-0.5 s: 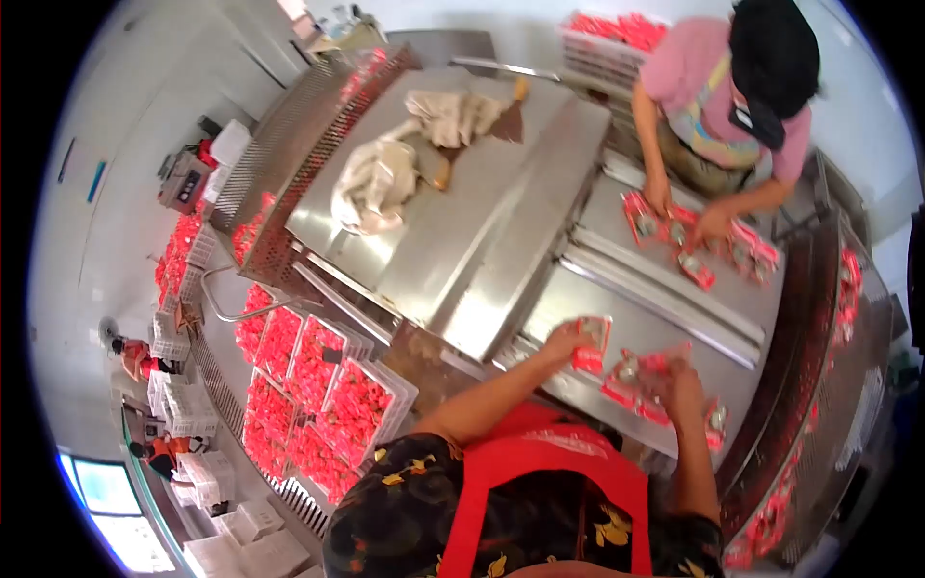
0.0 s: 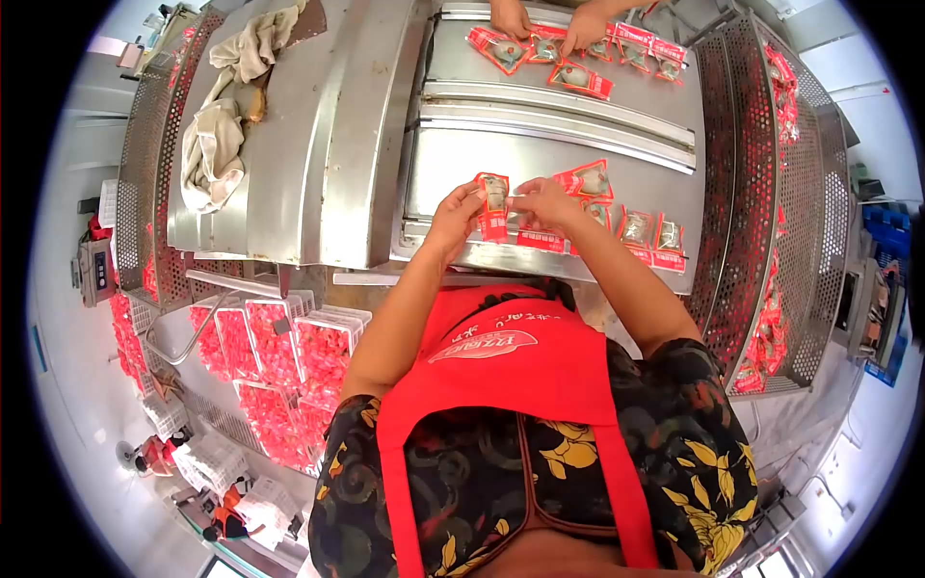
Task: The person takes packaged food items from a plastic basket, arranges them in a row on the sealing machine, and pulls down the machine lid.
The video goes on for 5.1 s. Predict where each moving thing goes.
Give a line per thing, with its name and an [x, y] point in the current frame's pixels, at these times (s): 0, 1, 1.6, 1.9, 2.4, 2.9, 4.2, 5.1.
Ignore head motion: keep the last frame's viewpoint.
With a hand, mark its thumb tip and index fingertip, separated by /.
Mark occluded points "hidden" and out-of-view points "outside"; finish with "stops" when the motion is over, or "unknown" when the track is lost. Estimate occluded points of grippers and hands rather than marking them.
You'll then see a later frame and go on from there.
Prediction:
red-edged clear food packet: [585, 182] [585, 182] [585, 182] [585, 182] [585, 182] [587, 170] [446, 188] [449, 185]
left hand: [480, 190]/[487, 184] [462, 194]/[465, 177] [466, 201]/[473, 188] [466, 212]/[473, 199] [519, 178]/[515, 168] [582, 177]/[568, 177] [439, 199]/[443, 207] [424, 185]/[425, 178]
right hand: [508, 201]/[516, 198] [515, 194]/[515, 184] [518, 207]/[519, 196] [503, 229]/[505, 220] [561, 216]/[564, 232] [605, 233]/[601, 243] [462, 194]/[465, 191] [469, 195]/[473, 179]

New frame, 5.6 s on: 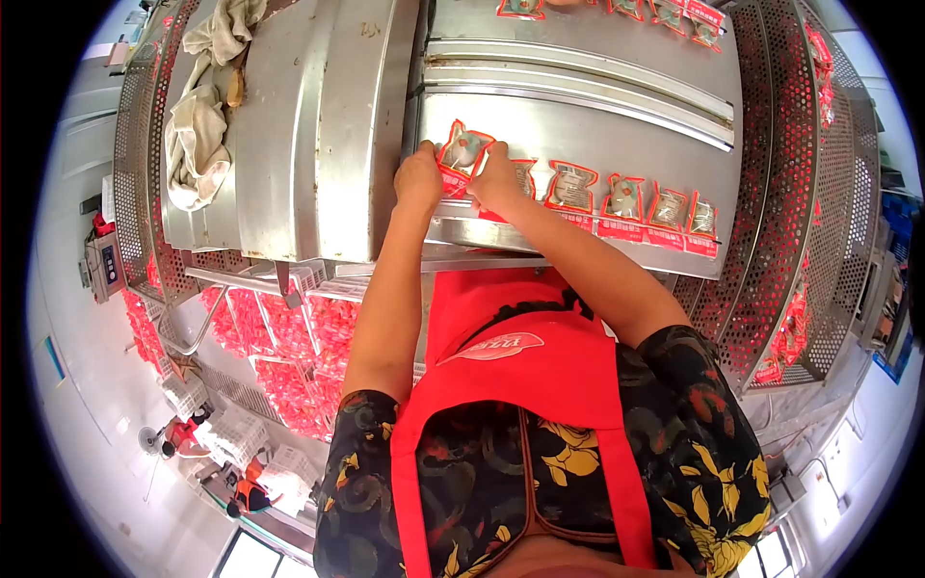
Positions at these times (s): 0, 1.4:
red-edged clear food packet: [460, 156] [448, 186]
left hand: [430, 161]/[430, 156] [401, 285]/[406, 268]
right hand: [470, 187]/[489, 162] [452, 231]/[444, 218]

